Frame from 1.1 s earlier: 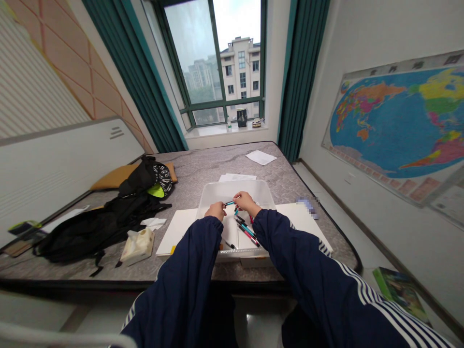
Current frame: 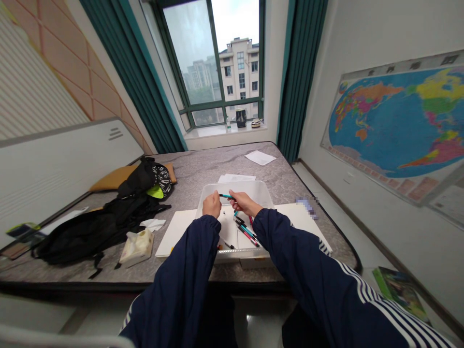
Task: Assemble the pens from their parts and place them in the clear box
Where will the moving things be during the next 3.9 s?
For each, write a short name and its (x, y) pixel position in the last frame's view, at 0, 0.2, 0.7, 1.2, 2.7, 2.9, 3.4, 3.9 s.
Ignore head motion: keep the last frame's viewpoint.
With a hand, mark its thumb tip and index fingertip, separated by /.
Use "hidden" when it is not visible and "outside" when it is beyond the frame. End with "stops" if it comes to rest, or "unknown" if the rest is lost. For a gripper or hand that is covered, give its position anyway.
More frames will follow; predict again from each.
teal and black pen: hidden hidden hidden hidden hidden (238, 217) (229, 204) (218, 195)
left hand: (217, 192)/(221, 204) (216, 191)/(221, 203) (214, 193)/(219, 200) (220, 197)/(221, 197) (226, 203)/(227, 205) (226, 201)/(228, 203) (229, 202)/(230, 201) (219, 191)/(218, 191)
right hand: (229, 191)/(228, 198) (227, 193)/(229, 193) (230, 194)/(232, 194) (228, 192)/(232, 196) (236, 219)/(237, 214) (233, 205)/(235, 207) (229, 195)/(228, 194) (225, 207)/(223, 210)

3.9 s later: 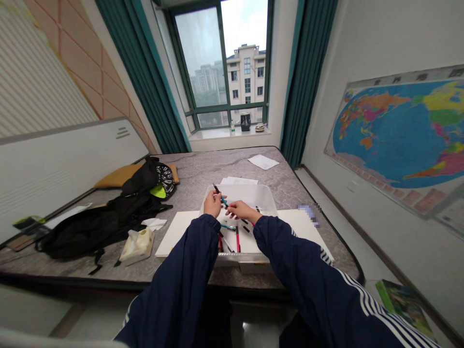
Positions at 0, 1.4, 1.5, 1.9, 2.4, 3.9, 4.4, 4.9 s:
teal and black pen: (220, 197) (232, 190) (232, 189) (230, 188) (229, 189) (236, 192) stops
left hand: (221, 194)/(220, 193) (233, 189)/(232, 187) (233, 188)/(232, 186) (231, 186)/(230, 184) (229, 187)/(229, 185) (234, 193)/(237, 195) (238, 195)/(235, 192) (238, 194)/(236, 191)
right hand: (226, 210)/(225, 213) (231, 207)/(235, 209) (230, 206)/(234, 207) (229, 205)/(236, 204) (228, 205)/(235, 206) (237, 186)/(239, 195) unknown

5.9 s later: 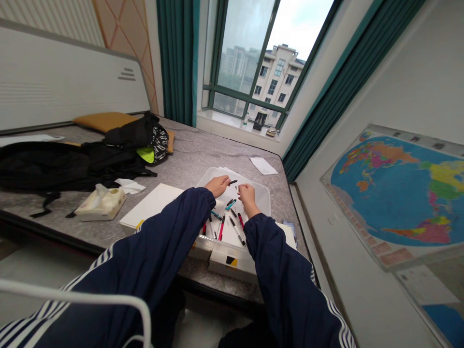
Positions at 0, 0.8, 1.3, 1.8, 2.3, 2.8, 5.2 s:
teal and black pen: (230, 183) (235, 186) (236, 185) (236, 185) (236, 185) (237, 184) (246, 179)
left hand: (230, 180)/(230, 186) (235, 188)/(234, 189) (237, 188)/(234, 190) (235, 184)/(233, 189) (235, 184)/(233, 190) (235, 184)/(232, 191) (225, 181)/(226, 187)

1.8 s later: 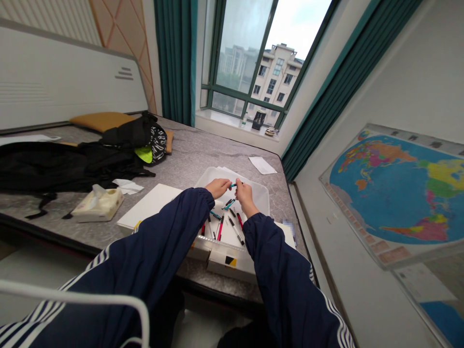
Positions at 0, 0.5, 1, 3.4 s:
teal and black pen: (234, 185) (235, 185) (235, 184) (244, 179)
left hand: (233, 183)/(231, 189) (233, 184)/(231, 190) (234, 184)/(231, 191) (223, 181)/(224, 187)
right hand: (237, 179)/(235, 188) (237, 178)/(236, 188) (237, 178)/(236, 188) (244, 176)/(242, 181)

